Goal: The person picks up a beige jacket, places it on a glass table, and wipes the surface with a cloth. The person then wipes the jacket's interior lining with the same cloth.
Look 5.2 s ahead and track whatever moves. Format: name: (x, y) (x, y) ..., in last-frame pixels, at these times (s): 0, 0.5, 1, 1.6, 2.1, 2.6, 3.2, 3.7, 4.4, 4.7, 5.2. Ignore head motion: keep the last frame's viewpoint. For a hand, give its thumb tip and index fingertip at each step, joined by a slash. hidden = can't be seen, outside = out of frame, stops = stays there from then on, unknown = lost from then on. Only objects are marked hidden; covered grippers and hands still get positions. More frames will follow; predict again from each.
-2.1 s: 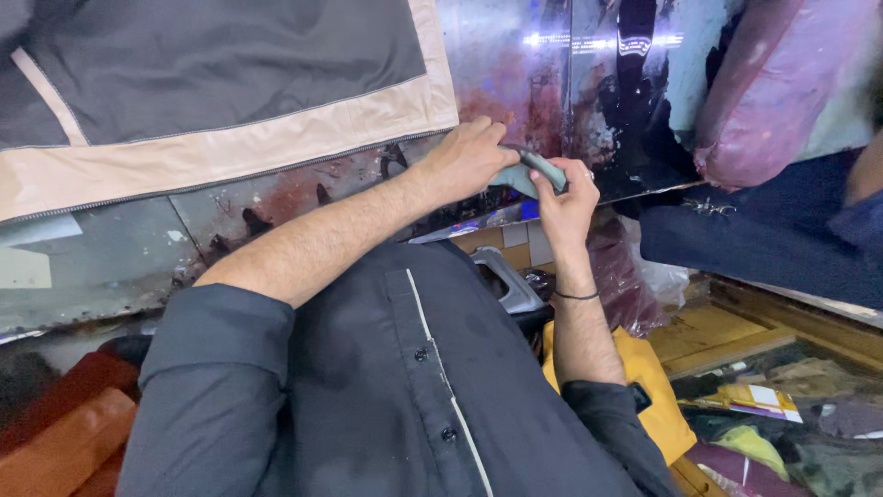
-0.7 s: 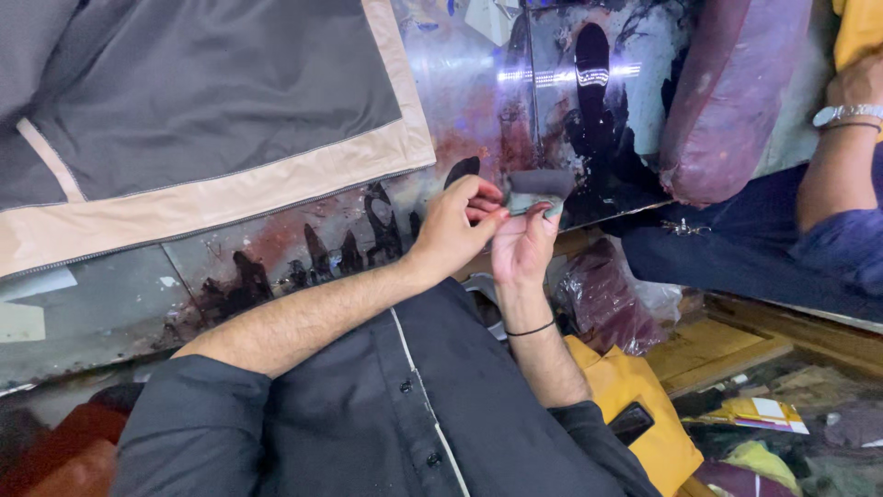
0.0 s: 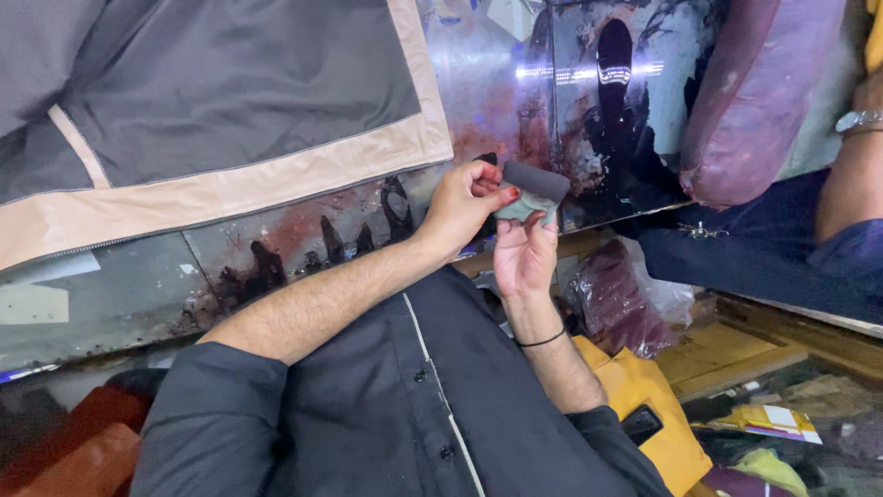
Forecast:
folded gray-green cloth: (531, 192) (528, 195) (547, 206) (637, 165) (652, 98) (628, 174) (637, 116) (603, 132) (612, 173) stops
left hand: (517, 195)/(506, 183) (511, 198)/(502, 183) (510, 214)/(507, 199) (437, 129)/(421, 64) (435, 129)/(421, 65) (434, 127)/(423, 66) (431, 115)/(424, 65) stops
right hand: (539, 214)/(539, 187) (544, 214)/(536, 186) (562, 212)/(563, 192) (636, 161)/(638, 159) (654, 88)/(658, 87) (634, 174)/(640, 168) (625, 132)/(628, 115) (601, 147)/(602, 133) (628, 178)/(625, 169) (612, 188)/(617, 174) (609, 187)/(598, 172)

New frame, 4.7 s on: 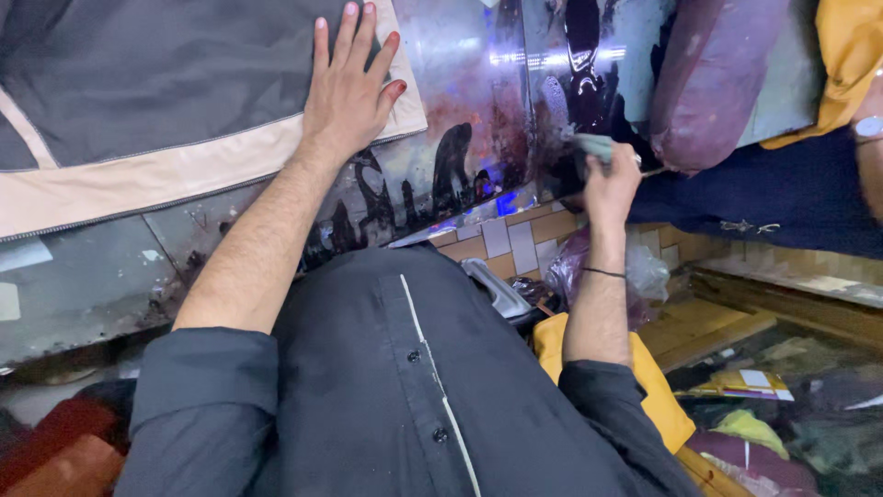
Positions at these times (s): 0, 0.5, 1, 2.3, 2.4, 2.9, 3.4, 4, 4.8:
folded gray-green cloth: (593, 149) (588, 149) (571, 163) (622, 140) (563, 140) (587, 145) (570, 171) (569, 156) (598, 154)
left hand: (404, 90)/(394, 40) (406, 90)/(397, 40) (410, 86)/(401, 34) (406, 87)/(397, 40) (405, 86)/(397, 41) (412, 88)/(404, 42) (421, 89)/(414, 40) (432, 89)/(428, 41) (435, 88)/(432, 41)
right hand: (591, 161)/(596, 146) (588, 159)/(578, 144) (590, 154)/(574, 143) (590, 147)/(598, 133) (590, 150)/(597, 135) (588, 160)/(596, 144) (581, 171)/(574, 153) (591, 164)/(585, 149) (601, 169)/(594, 154)

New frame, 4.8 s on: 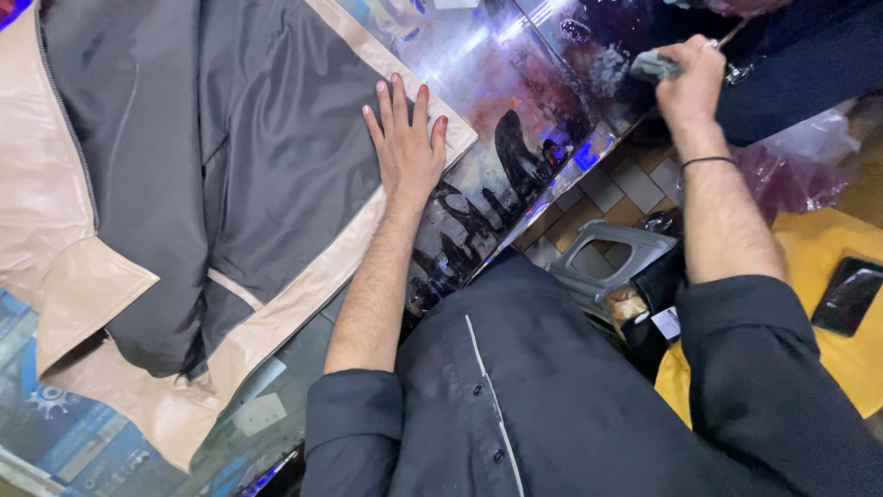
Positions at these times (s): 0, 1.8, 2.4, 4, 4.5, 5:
folded gray-green cloth: (653, 66) (510, 4) outside hidden outside (580, 26)
left hand: (445, 120)/(423, 85) (441, 121)/(417, 85) (440, 121)/(416, 86) (438, 117)/(414, 83) (436, 115)/(413, 81) (412, 120)/(402, 77)
right hand: (665, 80)/(647, 70) (536, 0)/outside outside unknown

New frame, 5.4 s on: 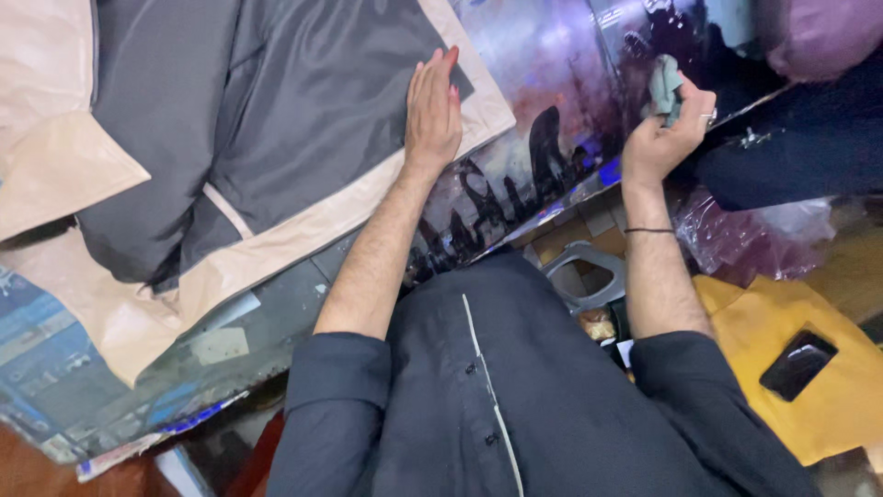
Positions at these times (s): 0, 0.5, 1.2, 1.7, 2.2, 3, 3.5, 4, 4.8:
beige leather jacket with gray lining: (221, 138) (221, 138) (221, 138) (221, 138) (221, 138) (221, 138) (221, 138) (231, 185) (251, 148)
folded gray-green cloth: (665, 87) (606, 130) (595, 179) (599, 142) (629, 169) (599, 158) (607, 161) (610, 144) (528, 194)
left hand: (450, 95)/(449, 57) (457, 103)/(456, 66) (457, 104)/(457, 69) (457, 104)/(458, 72) (457, 106)/(458, 77) (453, 109)/(454, 80) (388, 165)/(387, 141) (186, 330)/(152, 361) (195, 307)/(131, 338)
right hand: (639, 116)/(639, 93) (653, 129)/(654, 106) (624, 153)/(596, 148) (632, 146)/(609, 139) (648, 159)/(622, 153) (634, 154)/(625, 139) (627, 167)/(616, 150) (601, 147)/(605, 127) (538, 192)/(525, 171)

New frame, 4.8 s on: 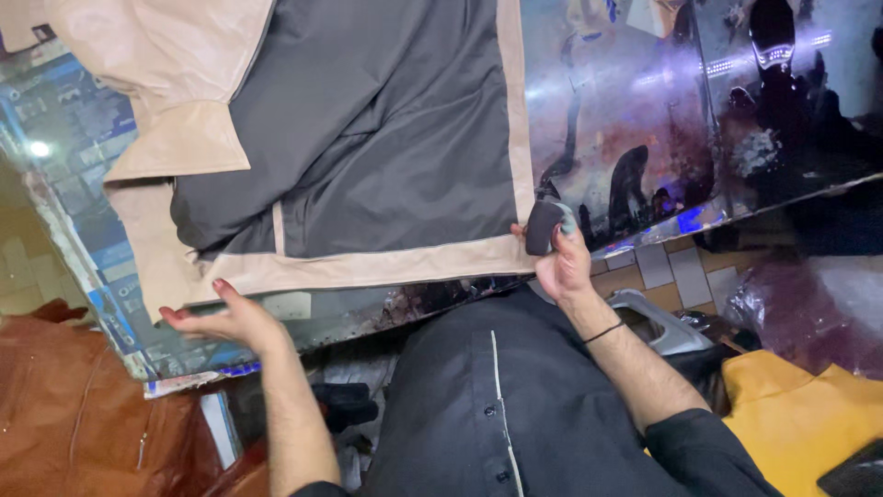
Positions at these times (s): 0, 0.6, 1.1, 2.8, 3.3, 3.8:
beige leather jacket with gray lining: (310, 138) (323, 133) (338, 144) (376, 227) stops
folded gray-green cloth: (549, 225) (533, 223) (536, 222) hidden hidden (545, 75)
left hand: (226, 272)/(165, 288) (512, 85)/(529, 75) (520, 126)/(525, 110) (505, 149)/(501, 121) stops
right hand: (559, 224)/(550, 204) (540, 223)/(531, 206) (544, 221)/(533, 206) unknown

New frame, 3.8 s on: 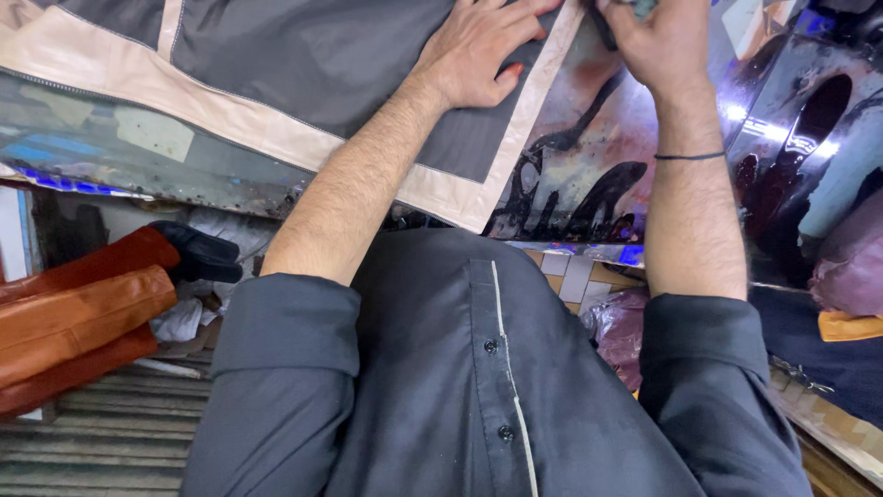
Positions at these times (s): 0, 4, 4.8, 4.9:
folded gray-green cloth: (618, 14) (511, 243) (663, 232) (661, 232)
right hand: (614, 11)/outside (535, 235)/(519, 210) (664, 232)/(679, 228) (663, 230)/(678, 226)

